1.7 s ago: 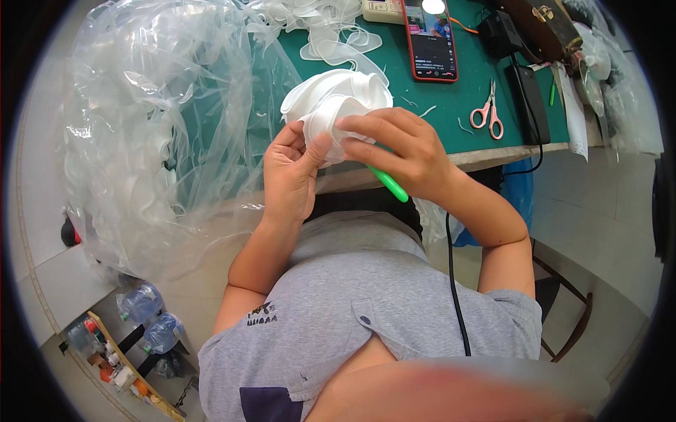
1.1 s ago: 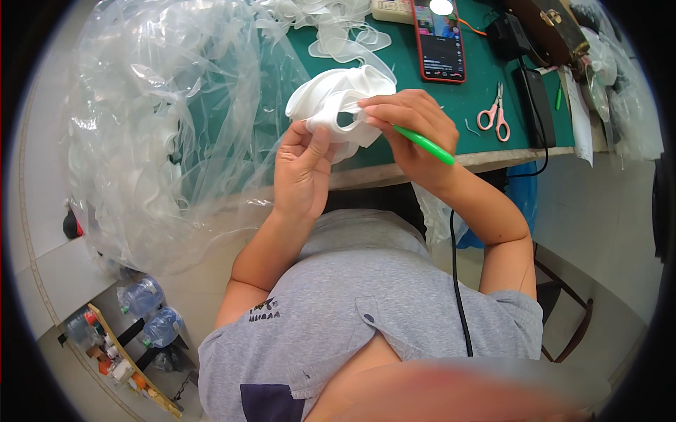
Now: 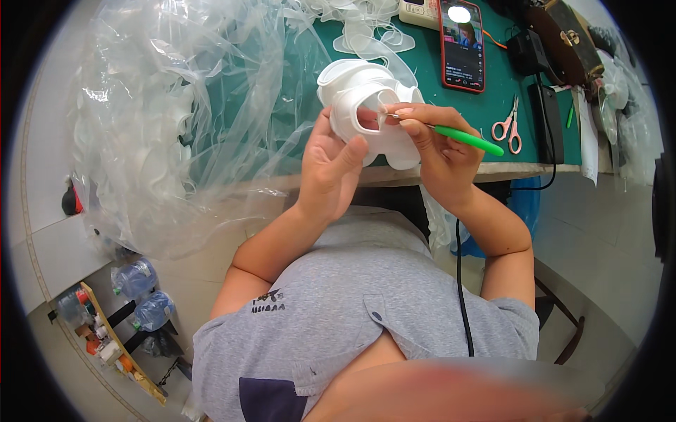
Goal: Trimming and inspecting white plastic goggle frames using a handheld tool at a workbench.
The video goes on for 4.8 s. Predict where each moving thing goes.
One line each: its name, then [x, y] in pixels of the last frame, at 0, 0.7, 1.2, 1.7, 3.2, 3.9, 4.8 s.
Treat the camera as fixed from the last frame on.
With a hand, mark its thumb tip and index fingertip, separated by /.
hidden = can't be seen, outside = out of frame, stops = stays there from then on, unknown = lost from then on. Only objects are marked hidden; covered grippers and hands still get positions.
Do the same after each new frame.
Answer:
white molded goggle frame piece: [364, 103] [326, 110] [273, 166] [278, 188] [266, 176] [271, 175] [291, 170]
green-handled trimming tool: [456, 135] [526, 113] [510, 143] [397, 150] [362, 130] [358, 134] [345, 91]
pink-handled scissors: [510, 127] [510, 116] [522, 162] [381, 108] [361, 98] [358, 102] [351, 87]
left hand: [352, 131]/[350, 98] [279, 114]/[277, 77] [244, 121]/[270, 116] [276, 126]/[303, 125] [276, 117]/[294, 116] [282, 116]/[301, 115] [292, 106]/[302, 109]
right hand: [408, 126]/[404, 114] [514, 118]/[524, 121] [509, 155]/[511, 154] [397, 105]/[355, 86] [370, 91]/[323, 76] [366, 100]/[316, 83] [314, 141]/[317, 105]

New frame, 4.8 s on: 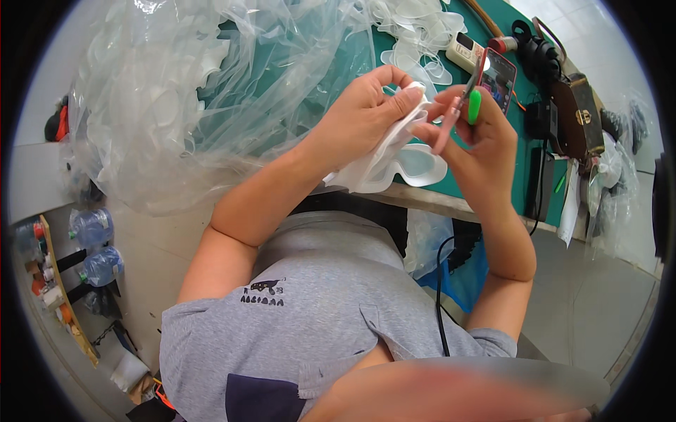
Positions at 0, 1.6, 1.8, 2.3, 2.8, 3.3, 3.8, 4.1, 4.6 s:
white molded goggle frame piece: [386, 148] [382, 172] [387, 171] [394, 171] [388, 167] [386, 172] [371, 145] [379, 139] [397, 137]
green-handled trimming tool: [474, 103] [430, 132] [431, 129] [448, 96] [443, 120] [414, 136] [520, 133] [496, 163] [488, 134]
pink-handled scissors: [461, 100] [413, 126] [416, 120] [443, 114] [427, 130] [398, 151] [505, 145] [494, 169] [487, 117]
left hand: [419, 91]/[414, 97] [410, 122]/[419, 128] [414, 116]/[420, 116] [425, 121]/[432, 131] [416, 116]/[426, 127] [419, 112]/[425, 126] [394, 96]/[405, 108] [404, 91]/[411, 104] [409, 88]/[424, 105]
right hand: [426, 130]/[442, 101] [426, 127]/[421, 110] [435, 125]/[422, 107] [435, 120]/[434, 107] [437, 128]/[434, 111] [423, 136]/[414, 118] [496, 145]/[505, 126] [499, 170]/[498, 155] [461, 126]/[471, 107]

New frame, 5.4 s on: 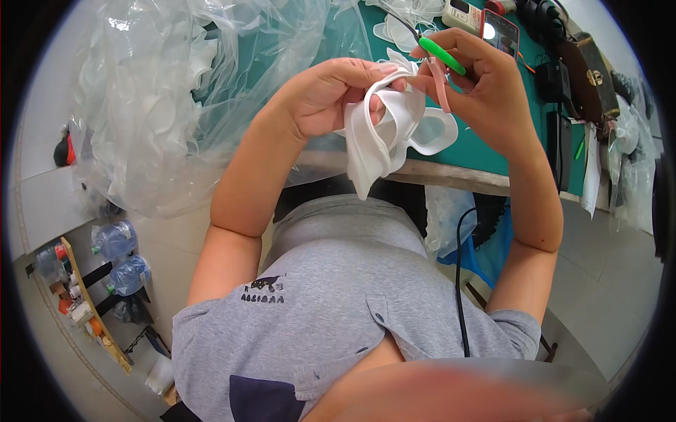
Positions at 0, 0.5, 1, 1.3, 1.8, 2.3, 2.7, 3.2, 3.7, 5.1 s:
white molded goggle frame piece: [382, 124] [386, 120] [365, 112] [380, 80] [371, 113] [389, 128] [379, 130] [367, 136] [361, 135] [361, 136]
green-handled trimming tool: [436, 51] [482, 99] [441, 115] [517, 54] [490, 99] [477, 104] [470, 97] [454, 96] [457, 97] [446, 97]
pink-handled scissors: [432, 68] [461, 68] [399, 82] [493, 37] [464, 55] [440, 67] [429, 63] [409, 64] [414, 61] [400, 62]
left hand: [388, 65]/[402, 81] [392, 57]/[409, 73] [367, 41]/[385, 51] [357, 42]/[373, 59] [364, 40]/[361, 63] [389, 75]/[385, 84] [379, 77]/[377, 88] [375, 79]/[373, 91] [376, 75]/[369, 85] [375, 74]/[386, 89]
right hand: [423, 82]/[423, 52] [462, 83]/[459, 51] [404, 98]/[403, 71] [459, 42]/[473, 25] [460, 64]/[462, 26] [466, 67]/[445, 35] [454, 65]/[433, 34] [435, 67]/[413, 34] [436, 63]/[414, 31] [421, 65]/[399, 32]

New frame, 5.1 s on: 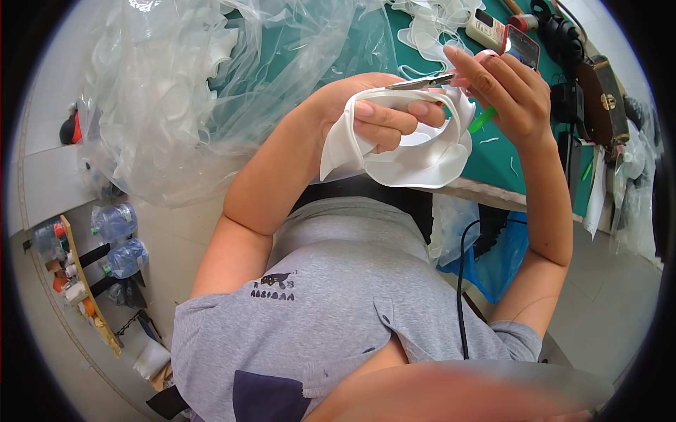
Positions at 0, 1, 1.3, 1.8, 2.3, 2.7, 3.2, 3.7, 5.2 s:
white molded goggle frame piece: [399, 148] [394, 144] [395, 144] [400, 134] [406, 99] [363, 62] [380, 79] [377, 88] [507, 78]
green-handled trimming tool: [484, 118] [469, 111] [467, 112] [538, 83] [523, 144] [472, 227] [580, 96] [585, 153] [583, 81]
pink-handled scissors: [448, 79] [435, 76] [433, 79] [511, 54] [500, 126] [469, 237] [545, 70] [540, 160] [540, 160]
translucent lens-shaped offcut: hidden hidden hidden hidden [449, 142] [428, 269] [544, 75] [513, 57] hidden
left hand: [418, 86]/[430, 104] [414, 78]/[418, 96] [418, 79]/[420, 97] [424, 76]/[410, 92] [390, 25]/[399, 37] outside/[328, 2] [361, 30]/[386, 25] [377, 110]/[378, 75] [509, 65]/[486, 26]
right hand: [460, 82]/[449, 49] [447, 76]/[430, 40] [444, 70]/[431, 36] [478, 59]/[480, 47] [452, 149]/[470, 127] [446, 283]/[447, 257] [562, 82]/[564, 84] [567, 147]/[560, 150] [555, 68]/[541, 71]

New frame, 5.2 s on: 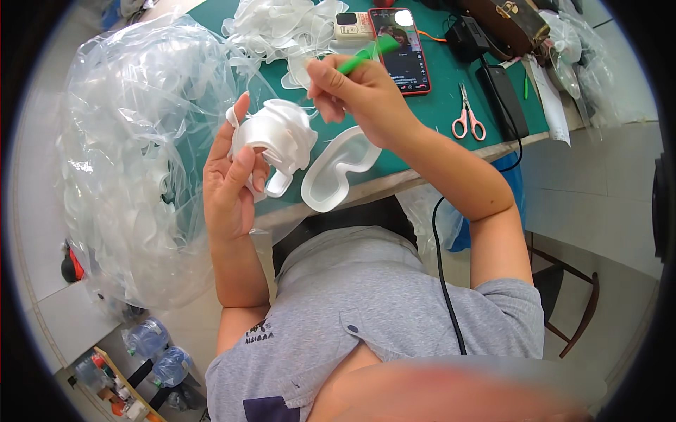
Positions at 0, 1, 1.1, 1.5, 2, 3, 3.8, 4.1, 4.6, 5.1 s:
white molded goggle frame piece: [275, 139] [292, 154] [290, 157] [284, 149] [244, 152] [269, 190] [300, 170] [307, 156] [303, 169] [255, 215]
green-handled trimming tool: [361, 57] [344, 151] [338, 159] [356, 159] [363, 92] [371, 65] [517, 218] [479, 222] [506, 217] [357, 207]
trimmed white goggle frame: hidden hidden hidden hidden [292, 94] [296, 69] [486, 212] [458, 222] hidden hidden
left hand: [247, 149]/[247, 106] [261, 136]/[278, 139] [262, 138]/[277, 140] [230, 135]/[247, 135] [164, 161]/[183, 161] [220, 205]/[220, 200] [294, 156]/[276, 154] [292, 158]/[282, 141] [298, 196]/[280, 148] [259, 225]/[254, 183]
right hand: [309, 87]/[309, 97] [298, 161]/[309, 133] [294, 170]/[303, 142] [303, 164]/[314, 145] [327, 77]/[332, 81] [324, 32]/[322, 26] [505, 205]/[508, 201] [473, 220]/[479, 216] [480, 193]/[466, 174] [301, 199]/[290, 184]

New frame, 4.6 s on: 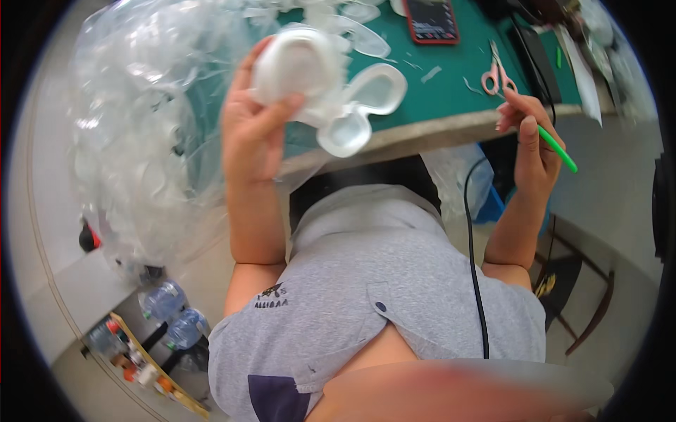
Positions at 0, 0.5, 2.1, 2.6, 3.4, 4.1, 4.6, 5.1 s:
white molded goggle frame piece: [299, 72] [229, 111] [182, 91] [212, 136] [152, 124] [166, 115] [170, 117] [140, 140]
green-handled trimming tool: [553, 145] [357, 71] outside outside outside [224, 68] [217, 63] hidden
translucent lens-shaped offcut: hidden hidden [232, 25] [205, 1] hidden hidden hidden hidden
left hand: [291, 99]/[273, 53] [228, 116]/[233, 79] [146, 122]/[162, 109] [135, 114]/[229, 90] [124, 140]/[145, 119] [161, 118]/[169, 94] [153, 125]/[153, 74] [107, 155]/[108, 121]
right hand: [520, 110]/[501, 90] [281, 73]/[269, 59] outside outside outside [191, 69]/[171, 65] [187, 85]/[187, 63] unknown

